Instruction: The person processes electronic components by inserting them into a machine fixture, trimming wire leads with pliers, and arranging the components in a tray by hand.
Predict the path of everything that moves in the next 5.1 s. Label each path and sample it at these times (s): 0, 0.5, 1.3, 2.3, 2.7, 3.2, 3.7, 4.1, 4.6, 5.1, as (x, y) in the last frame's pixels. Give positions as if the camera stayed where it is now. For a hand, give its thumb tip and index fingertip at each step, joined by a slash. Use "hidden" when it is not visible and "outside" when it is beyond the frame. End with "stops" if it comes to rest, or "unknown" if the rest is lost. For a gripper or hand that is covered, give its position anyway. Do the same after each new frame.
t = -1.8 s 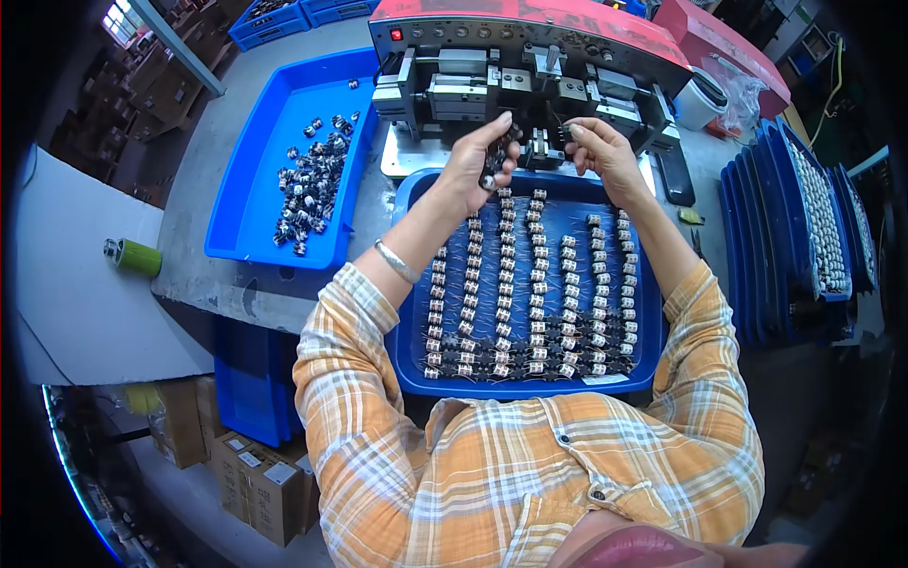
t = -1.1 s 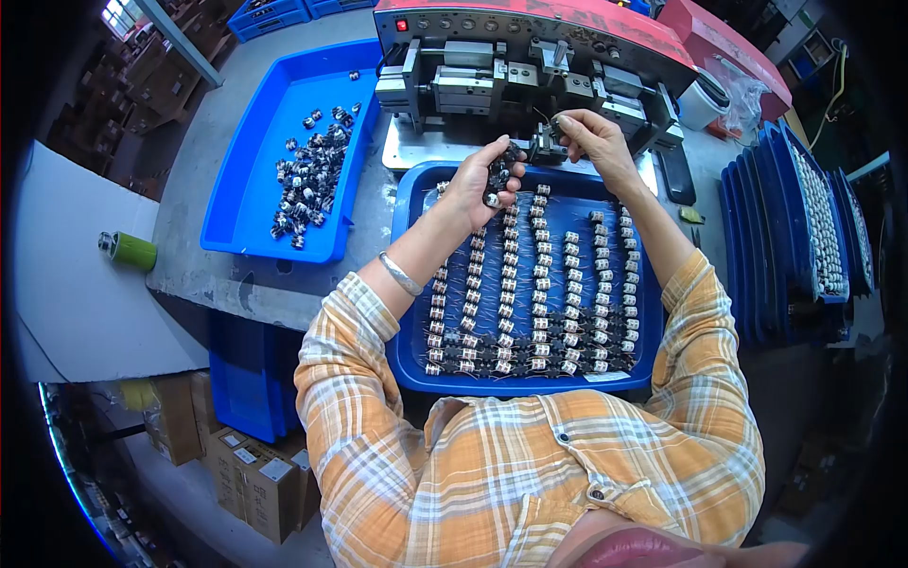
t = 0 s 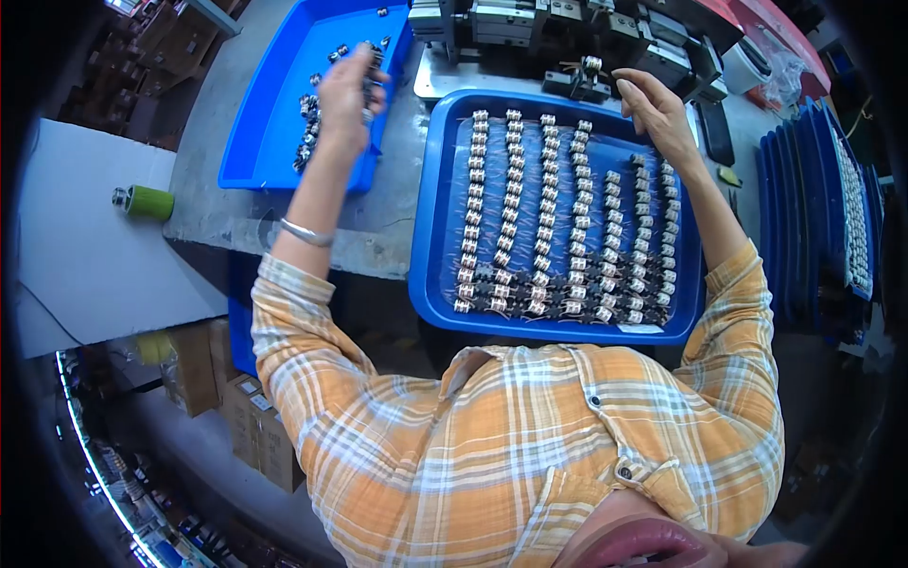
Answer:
small black and white coil component: (592, 65) (592, 65) (592, 65) (543, 78) (549, 94) hidden hidden hidden hidden hidden
small black and white coil component: hidden hidden (523, 180) (605, 76) (596, 70) (584, 69) (582, 70) (581, 71) (579, 73) (581, 81)
small black and white coil component: hidden hidden hidden hidden hidden hidden hidden hidden (554, 111) (624, 97)
left hand: (368, 46)/(376, 61) (478, 252)/(473, 243) (510, 178)/(503, 176) (547, 61)/(559, 70) (559, 56)/(564, 81) (561, 62)/(558, 76) (508, 256)/(506, 247) (511, 263)/(508, 256) (522, 109)/(523, 115) (587, 83)/(567, 68)
right hand: (623, 86)/(614, 76) (604, 109)/(589, 105) (539, 169)/(515, 166) (610, 77)/(601, 70) (599, 74)/(591, 68) (588, 73)/(584, 59) (588, 118)/(571, 115) (589, 129)/(575, 133) (593, 125)/(578, 124) (617, 101)/(606, 99)

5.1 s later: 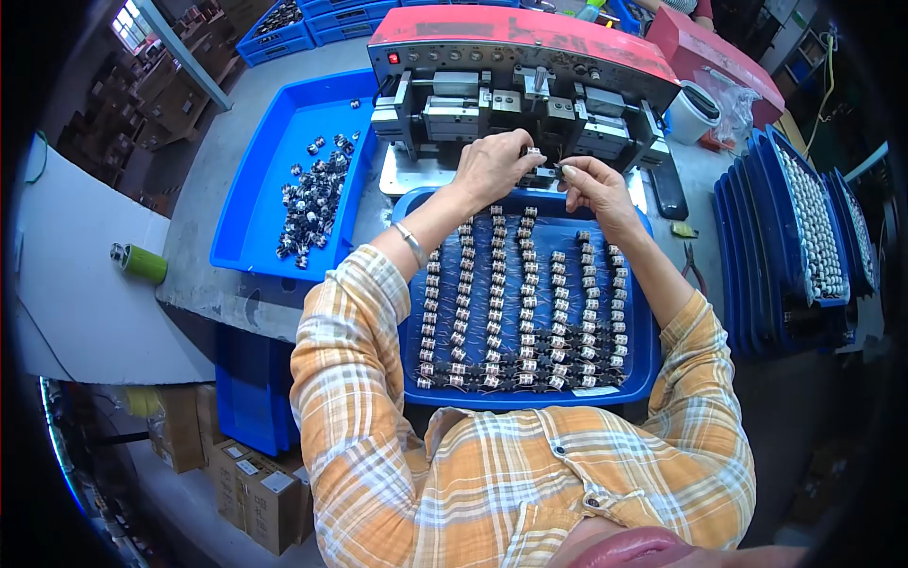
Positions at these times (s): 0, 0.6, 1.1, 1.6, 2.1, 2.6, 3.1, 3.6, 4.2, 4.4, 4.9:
small black and white coil component: hidden (483, 187) (485, 207) (476, 219) (475, 225) (462, 224) (464, 236) hidden hidden hidden hidden
small black and white coil component: (533, 153) (482, 173) hidden hidden hidden hidden hidden hidden hidden hidden hidden
small black and white coil component: (562, 172) (547, 153) (541, 151) (533, 153) stops
left hand: (541, 153)/(523, 141) (489, 158)/(497, 165) (498, 180)/(506, 174) (488, 188)/(495, 181) (490, 191)/(497, 186) (473, 190)/(481, 184) (487, 197)/(489, 197) (564, 258)/(570, 239) (536, 321)/(536, 317) (569, 303)/(565, 298) (500, 203)/(504, 212)
right hand: (570, 167)/(561, 166) (551, 153)/(544, 148) (547, 151)/(545, 144) (547, 152)/(548, 140) (772, 456)/(767, 503) (701, 257)/(649, 368) (597, 178)/(563, 186) (588, 184)/(555, 192) (598, 210)/(584, 222) (621, 224)/(604, 233) (557, 218)/(539, 215)

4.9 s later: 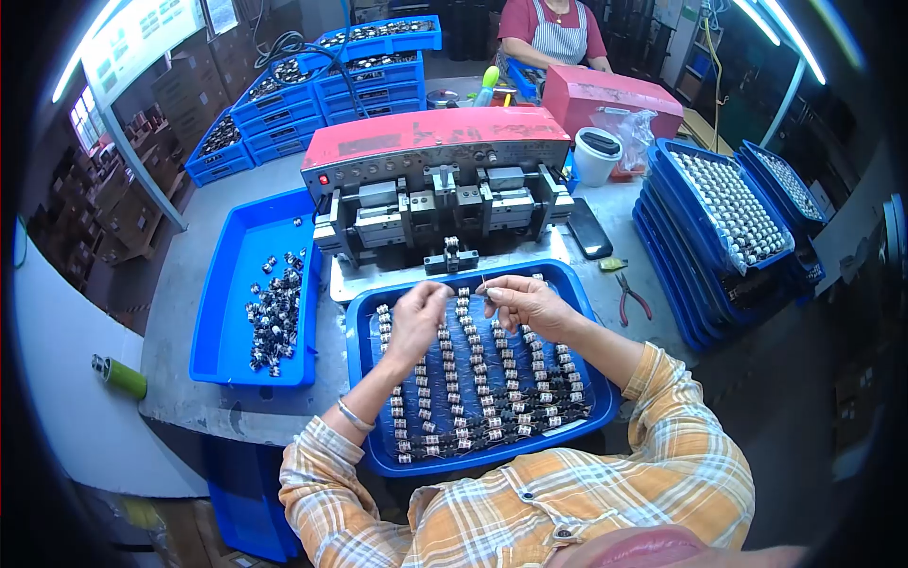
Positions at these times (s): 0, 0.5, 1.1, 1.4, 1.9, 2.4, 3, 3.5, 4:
small black and white coil component: hidden hidden (418, 307) (419, 324) (418, 344) (423, 343) (425, 339) (425, 317) (432, 289)
small black and white coil component: (451, 244) (450, 241) (417, 268) hidden hidden hidden hidden hidden hidden
small black and white coil component: (450, 293) (490, 309) (489, 315) (484, 313) (477, 310) hidden (525, 241) (459, 227) (454, 227)
left hand: (444, 291)/(450, 298) (453, 248)/(443, 239) (411, 260)/(427, 270) (413, 280)/(426, 287) (418, 303)/(429, 299) (426, 302)/(437, 297) (425, 296)/(438, 290) (433, 261)/(440, 275) (424, 229)/(439, 248)
right hand: (495, 289)/(480, 291) (494, 306)/(483, 307) (493, 311)/(483, 315) (492, 309)/(479, 314) (489, 295)/(466, 310) unknown

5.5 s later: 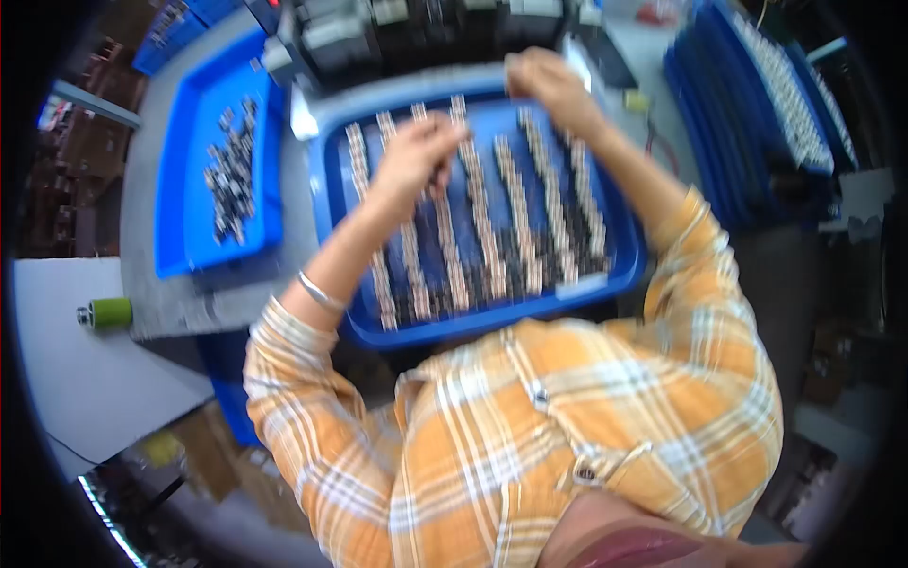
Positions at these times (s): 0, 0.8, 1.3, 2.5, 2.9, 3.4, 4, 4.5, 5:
small black and white coil component: hidden hidden hidden (404, 116) (408, 144) (405, 141) (419, 152) (410, 180) (413, 178)
small black and white coil component: hidden (435, 52) (435, 52) (414, 70) hidden hidden hidden hidden hidden
small black and white coil component: hidden hidden (489, 73) (490, 102) (453, 14) outside outside (370, 31) (370, 31)
left hand: (465, 134)/(467, 143) (552, 163)/(544, 161) (471, 104)/(470, 104) (403, 50)/(422, 61) (402, 79)/(419, 90) (405, 78)/(417, 90) (419, 89)/(434, 101) (411, 117)/(424, 129) (412, 118)/(424, 128)
right hand: (515, 74)/(512, 90) (557, 86)/(542, 85) (507, 103)/(491, 111) (498, 123)/(484, 129) (485, 37)/(474, 38) (442, 29)/(437, 27) (447, 42)/(444, 33) (447, 57)/(447, 41) (451, 108)/(462, 119)

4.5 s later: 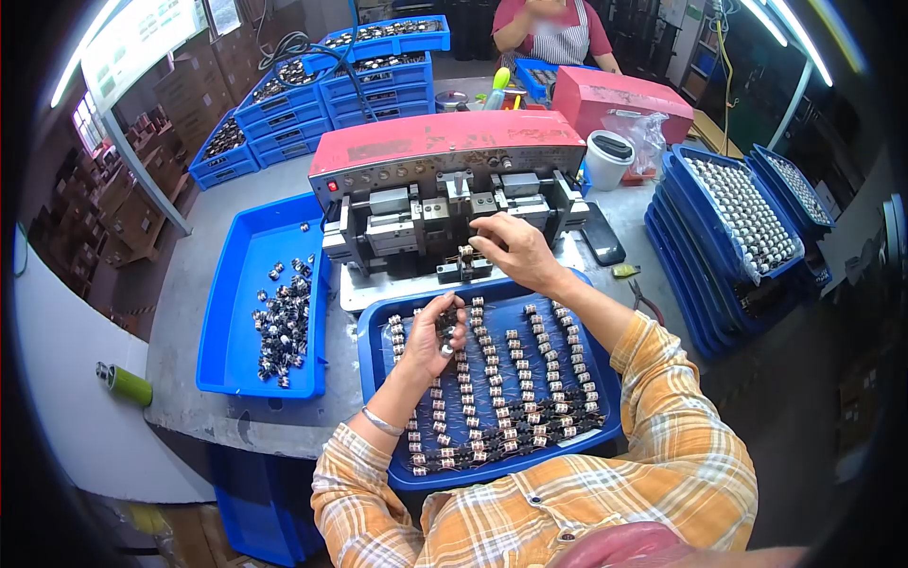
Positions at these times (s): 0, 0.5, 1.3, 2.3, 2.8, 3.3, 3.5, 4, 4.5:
small black and white coil component: (445, 348) (448, 346) (433, 333) (427, 341) (426, 342) (433, 341) (436, 338) stops
left hand: (447, 294)/(458, 305) (447, 295)/(458, 304) (434, 286)/(444, 294) (428, 290)/(438, 299) (427, 291)/(438, 300) (437, 289)/(446, 298) stops
right hand: (478, 244)/(478, 229) (482, 290)/(490, 298) (607, 58)/(593, 71) (525, 224)/(507, 220) (601, 125)/(581, 118) (608, 90)/(597, 92) (620, 43)/(625, 43) outside (506, 212)/(505, 229)

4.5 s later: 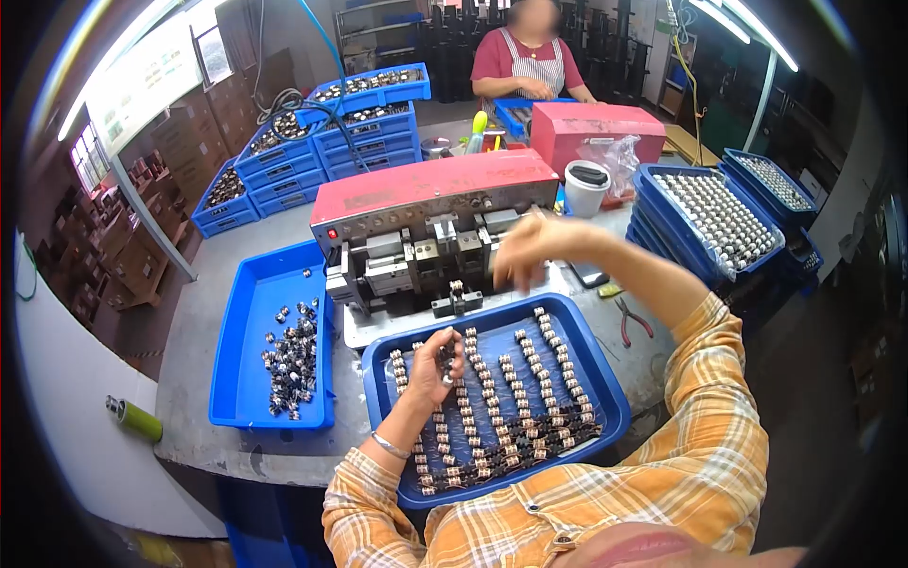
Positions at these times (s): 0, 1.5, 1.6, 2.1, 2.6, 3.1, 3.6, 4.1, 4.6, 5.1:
small black and white coil component: (447, 376) (433, 370) (432, 370) (430, 355) hidden hidden hidden hidden hidden (410, 317)
small black and white coil component: (455, 287) (455, 287) (455, 287) (455, 287) (455, 287) (455, 287) (455, 287) (455, 287) (443, 230) (398, 251)
small black and white coil component: hidden hidden hidden hidden hidden hidden (551, 382) (571, 349) (499, 260) (459, 238)
left hand: (446, 331)/(456, 339) (430, 323)/(440, 329) (429, 321)/(439, 327) (433, 302)/(443, 309) (555, 393)/(551, 392) (576, 360)/(567, 357) (551, 386)/(548, 378) (560, 343)/(554, 339) (454, 254)/(444, 246) (403, 253)/(422, 259)
right hand: (504, 255)/(505, 271) (487, 347)/(470, 354) (455, 244)/(434, 253) (509, 305)/(510, 325) (581, 320)/(570, 329) (606, 312)/(589, 314) (570, 324)/(555, 332) (588, 303)/(575, 309) (501, 257)/(495, 260) (462, 237)/(459, 237)

